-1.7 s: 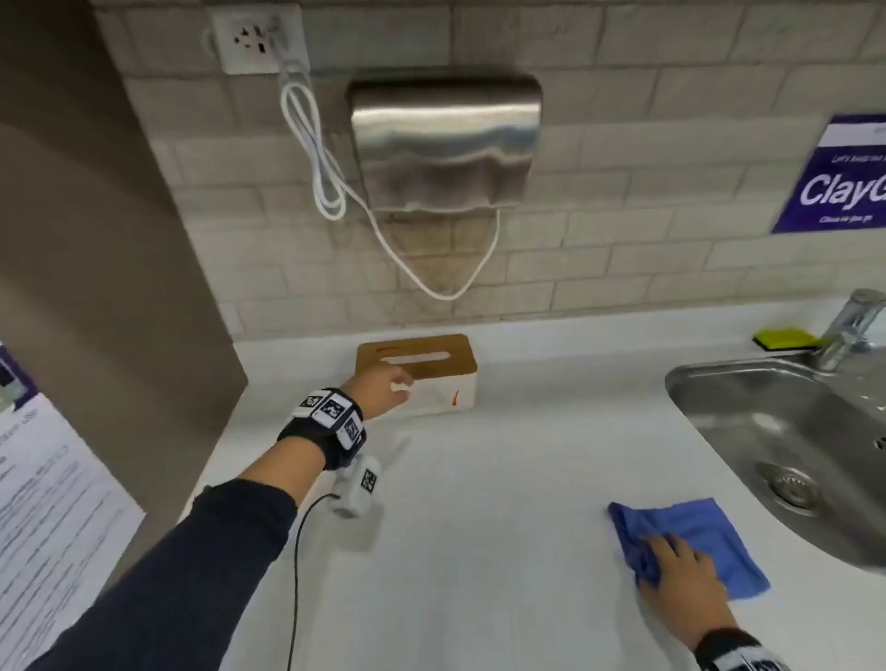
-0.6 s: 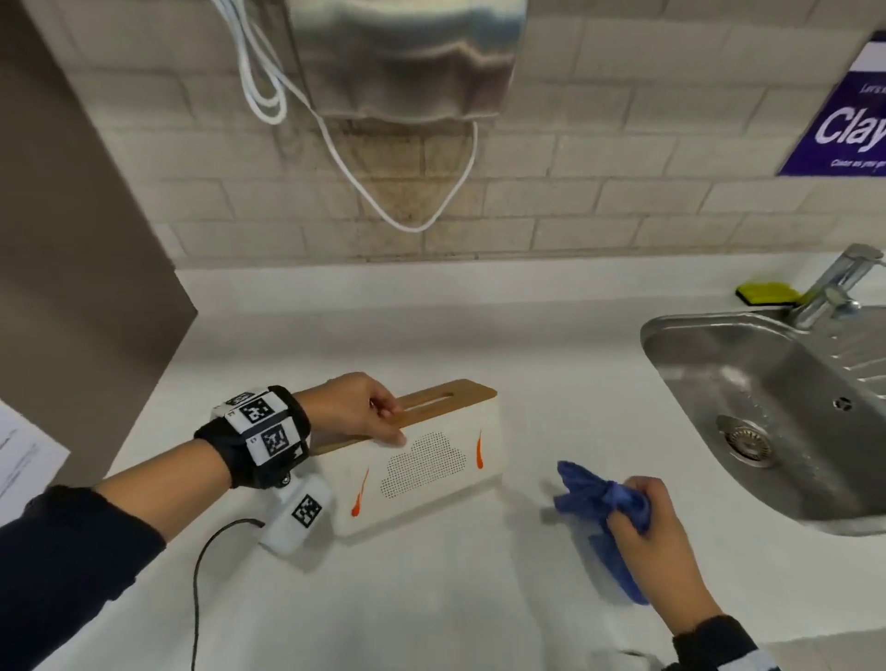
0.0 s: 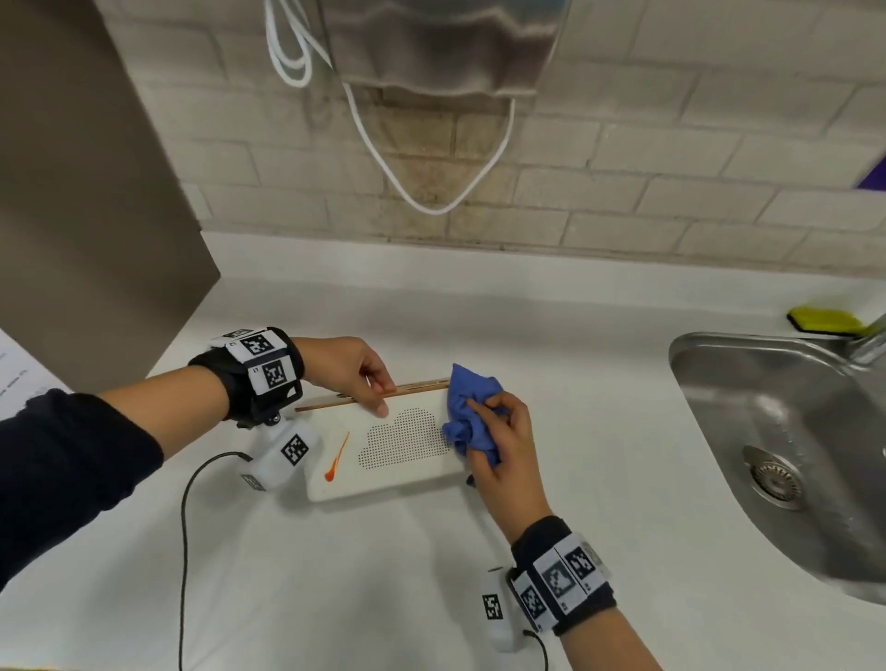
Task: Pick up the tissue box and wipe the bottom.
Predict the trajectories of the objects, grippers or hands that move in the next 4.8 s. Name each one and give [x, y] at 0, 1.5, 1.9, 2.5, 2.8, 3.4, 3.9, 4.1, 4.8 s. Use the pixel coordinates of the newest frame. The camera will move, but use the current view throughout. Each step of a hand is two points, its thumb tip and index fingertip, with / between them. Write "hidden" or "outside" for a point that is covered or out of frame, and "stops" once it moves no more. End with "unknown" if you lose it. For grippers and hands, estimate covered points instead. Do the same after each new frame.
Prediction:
white tissue box with wooden lid: [390, 440] [397, 434] [404, 429] [399, 434] [402, 439] [401, 439] [399, 433] [399, 435] [403, 419]
blue cloth: [472, 412] [481, 467] [351, 465] [420, 562] [490, 425] [471, 461] [471, 413] [442, 455] [372, 455]
right hand: [468, 444]/[461, 406] [495, 471]/[472, 463] [360, 471]/[347, 452] [420, 540]/[404, 546] [498, 412]/[495, 394] [473, 472]/[451, 462] [463, 409]/[465, 387] [423, 467]/[407, 446] [313, 464]/[300, 438]

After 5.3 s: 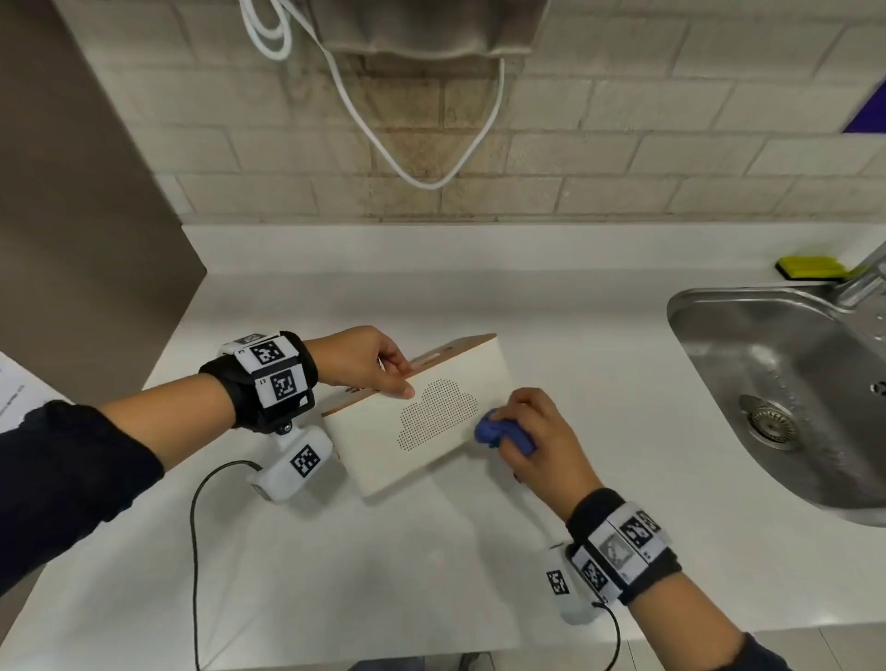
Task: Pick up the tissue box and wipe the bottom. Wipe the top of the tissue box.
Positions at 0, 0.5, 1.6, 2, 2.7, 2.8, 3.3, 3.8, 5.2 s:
white tissue box with wooden lid: [422, 414] [418, 417] [396, 423] [395, 423] [397, 419] [395, 421] [386, 428] [402, 423] [400, 424]
blue cloth: [503, 433] [537, 420] [385, 510] [471, 307] [420, 365] [379, 367] [346, 383] [538, 382] [340, 404]
left hand: [415, 393]/[411, 378] [403, 477]/[411, 368] [340, 485]/[311, 343] [348, 472]/[314, 335] [349, 469]/[319, 337] [348, 468]/[317, 341] [349, 470]/[310, 341] [348, 471]/[312, 340] [368, 479]/[300, 359]
right hand: [500, 434]/[489, 424] [542, 385]/[543, 367] [381, 491]/[369, 500] [494, 276]/[492, 269] [420, 370]/[413, 350] [383, 365]/[383, 347] [331, 390]/[339, 389] [537, 386]/[532, 386] [352, 422]/[329, 408]

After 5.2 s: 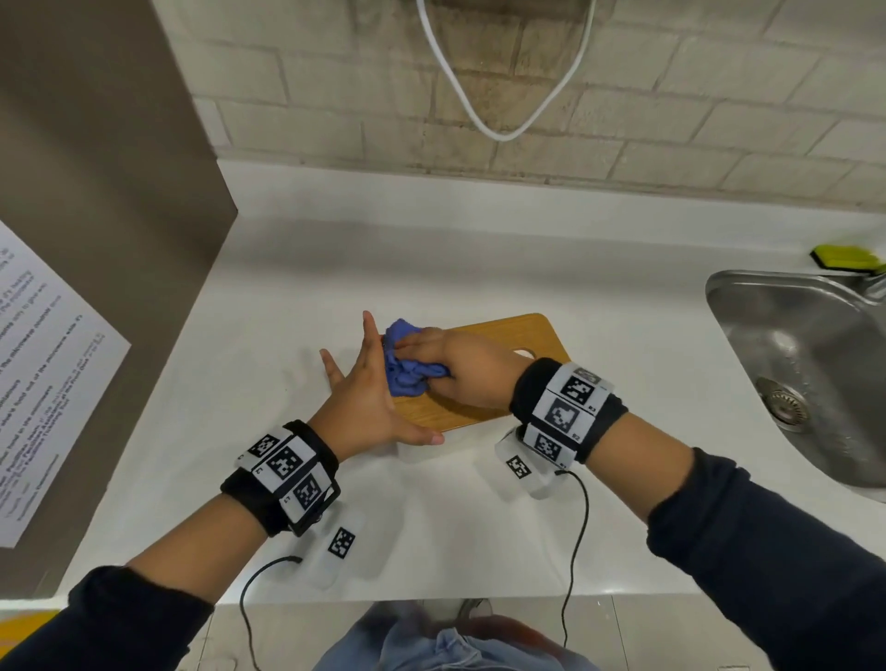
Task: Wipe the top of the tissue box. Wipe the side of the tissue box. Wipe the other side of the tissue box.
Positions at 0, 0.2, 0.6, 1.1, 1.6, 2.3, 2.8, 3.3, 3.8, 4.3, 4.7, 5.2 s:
white tissue box with wooden lid: [473, 382] [475, 376] [479, 380] [474, 363] [523, 367] [458, 351] [472, 363] [486, 362] [500, 372] [503, 379] [613, 473] [581, 373]
blue cloth: [408, 358] [424, 400] [659, 420] [639, 408] [614, 316] [561, 340] [488, 310] [492, 382] [563, 303] [631, 433] [771, 401] [765, 448]
left hand: [447, 433]/[367, 310] [447, 444]/[371, 306] [431, 431]/[405, 299] [568, 415]/[570, 304] [497, 412]/[524, 251] [464, 399]/[368, 251] [483, 427]/[414, 274] [482, 430]/[433, 298] [486, 439]/[450, 308] [480, 457]/[448, 298] [554, 532]/[588, 405] [503, 420]/[513, 335]
right hand: [422, 377]/[396, 361] [442, 420]/[428, 419] [675, 420]/[649, 410] [663, 393]/[638, 407] [636, 324]/[622, 291] [580, 340]/[568, 309] [502, 335]/[476, 295] [515, 397]/[499, 402] [595, 312]/[575, 283] [658, 391]/[642, 399] [811, 404]/[822, 386] [811, 458]/[788, 437]

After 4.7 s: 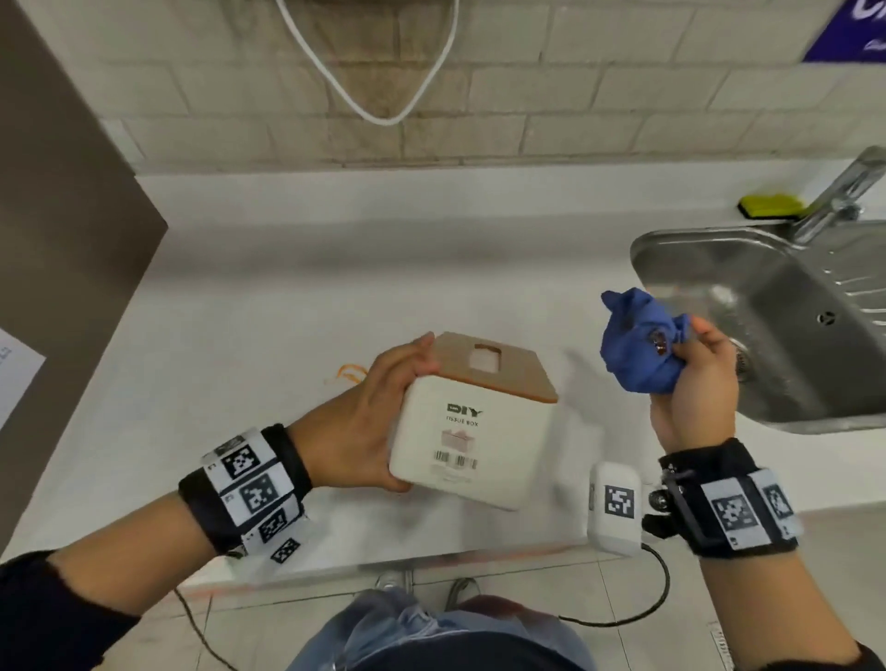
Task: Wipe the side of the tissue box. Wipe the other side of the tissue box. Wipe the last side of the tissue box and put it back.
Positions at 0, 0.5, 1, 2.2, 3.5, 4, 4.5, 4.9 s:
white tissue box with wooden lid: [473, 421] [486, 340] [497, 339] [480, 361] [484, 343] [481, 355] stops
blue cloth: [642, 342] [655, 390] [636, 378] [570, 375] [438, 404] [570, 352] [442, 392] [597, 399]
left hand: [426, 482]/[442, 359] [414, 392]/[415, 309] [472, 406]/[463, 339] [424, 329]/[434, 322] [424, 317]/[438, 320] [426, 321]/[443, 315] [424, 323]/[443, 317] [427, 328]/[438, 329]
right hand: [676, 339]/[681, 320] [689, 392]/[679, 377] [669, 376]/[661, 359] [566, 319]/[611, 296] [468, 408]/[427, 413] [578, 340]/[574, 323] [456, 399]/[430, 382] [607, 423]/[581, 399]

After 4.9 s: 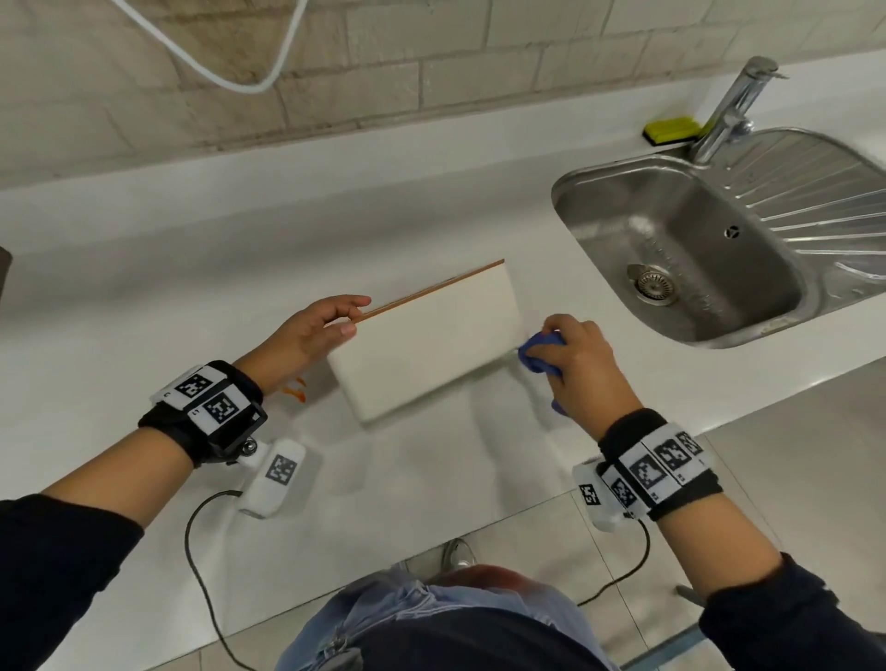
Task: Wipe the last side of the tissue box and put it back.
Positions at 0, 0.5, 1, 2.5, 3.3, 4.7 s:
white tissue box with wooden lid: [426, 340] [427, 335] [436, 321] [410, 278] [408, 255] [434, 273]
blue cloth: [544, 360] [604, 390] [610, 398] [470, 230] [424, 282] [589, 313]
left hand: [353, 325]/[367, 323] [358, 353]/[378, 313] [503, 387]/[469, 329] [377, 226]/[404, 232] [370, 198]/[401, 220] [427, 268]/[415, 244]
right hand: [557, 381]/[529, 362] [622, 368]/[600, 352] [618, 376]/[635, 352] [469, 260]/[469, 200] [432, 291]/[398, 308] [562, 351]/[564, 313]

